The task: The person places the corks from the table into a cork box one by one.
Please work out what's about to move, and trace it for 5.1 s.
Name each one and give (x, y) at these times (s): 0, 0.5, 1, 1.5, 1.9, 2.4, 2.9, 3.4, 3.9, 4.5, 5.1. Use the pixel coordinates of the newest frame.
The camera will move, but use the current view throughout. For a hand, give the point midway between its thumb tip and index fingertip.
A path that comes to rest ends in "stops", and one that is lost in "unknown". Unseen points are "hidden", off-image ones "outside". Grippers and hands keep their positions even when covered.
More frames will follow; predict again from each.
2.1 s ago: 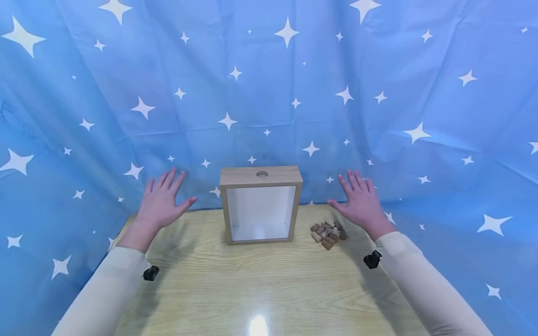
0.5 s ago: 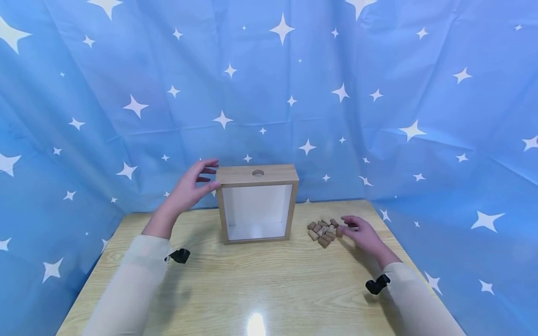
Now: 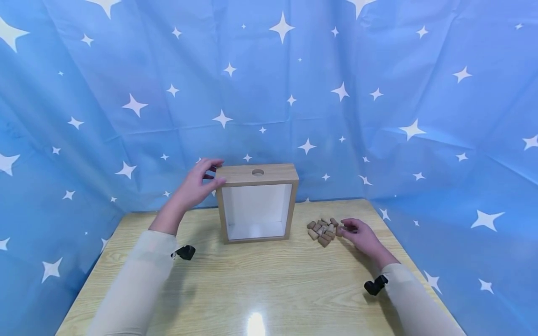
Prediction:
tan cork: (339, 231) (339, 230) (339, 231) (343, 230) (342, 211) (339, 194) (332, 177) (309, 164) (287, 163) (270, 168) (260, 169)
right hand: (347, 227) (346, 227) (345, 230) (350, 225) (348, 211) (345, 194) (337, 177) (313, 165) (292, 164) (278, 167) (267, 169)

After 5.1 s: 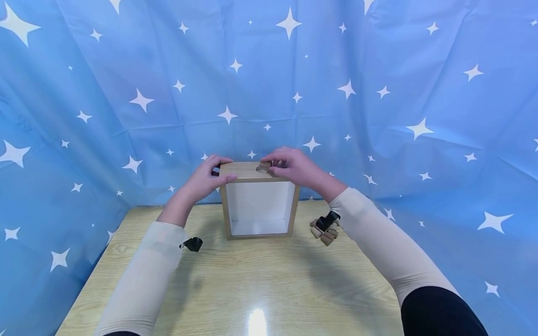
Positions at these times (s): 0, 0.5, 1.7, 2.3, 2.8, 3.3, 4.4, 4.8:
tan cork: (265, 166) (262, 168) (239, 227) stops
right hand: (272, 166) (270, 168) (275, 166) (317, 174) (327, 200) (331, 221) (332, 239) (330, 242)

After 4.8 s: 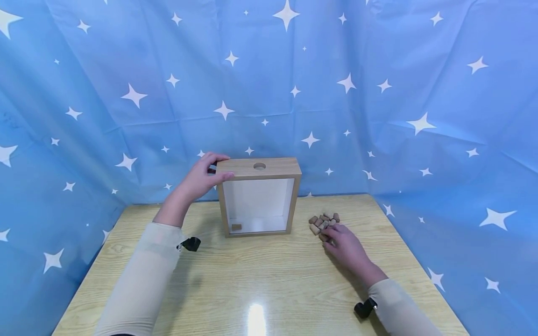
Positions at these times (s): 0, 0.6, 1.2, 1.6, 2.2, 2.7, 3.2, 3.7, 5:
tan cork: (324, 237) (324, 238) (323, 238) (322, 238) (321, 223) (319, 212) (321, 191) (305, 170) (267, 158)
right hand: (330, 239) (327, 240) (327, 240) (327, 234) (328, 223) (327, 215) (327, 192) (313, 172) (275, 156)

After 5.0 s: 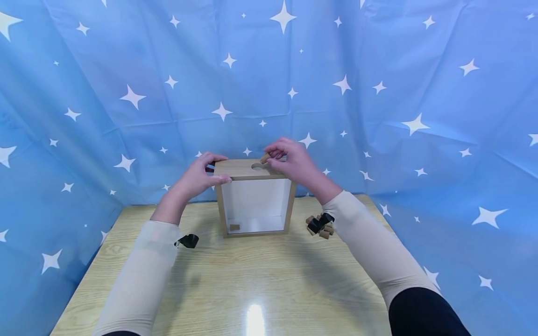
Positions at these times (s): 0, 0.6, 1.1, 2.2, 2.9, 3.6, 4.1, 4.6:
tan cork: (265, 159) (258, 165) (258, 165) (263, 217) stops
right hand: (272, 157) (265, 162) (265, 163) (311, 174) (328, 221) (330, 234) (329, 238) (328, 238)

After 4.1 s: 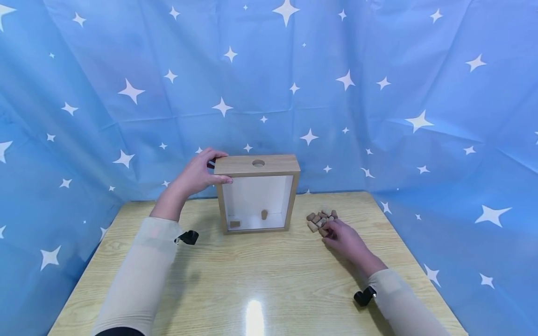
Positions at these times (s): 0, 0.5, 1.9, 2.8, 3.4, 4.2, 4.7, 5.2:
tan cork: (324, 232) (323, 233) (318, 186) (300, 165) (282, 155) (262, 159) (259, 162) (256, 164)
right hand: (330, 236) (329, 235) (324, 187) (306, 166) (290, 156) (270, 155) (265, 157) (263, 160)

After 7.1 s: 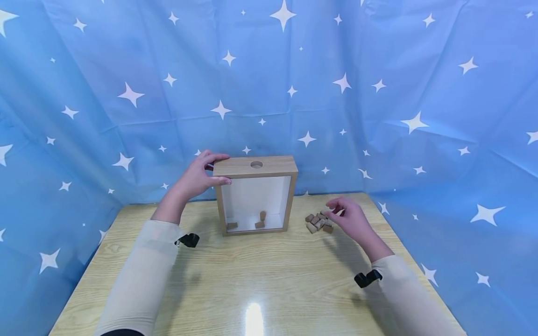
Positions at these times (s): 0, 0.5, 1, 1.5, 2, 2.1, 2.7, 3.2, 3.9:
tan cork: (328, 229) (328, 229) (328, 229) (328, 229) (328, 228) (329, 227) (327, 214) (325, 201) (319, 182)
right hand: (333, 210) (336, 222) (337, 231) (336, 231) (338, 230) (338, 228) (336, 216) (333, 202) (328, 184)

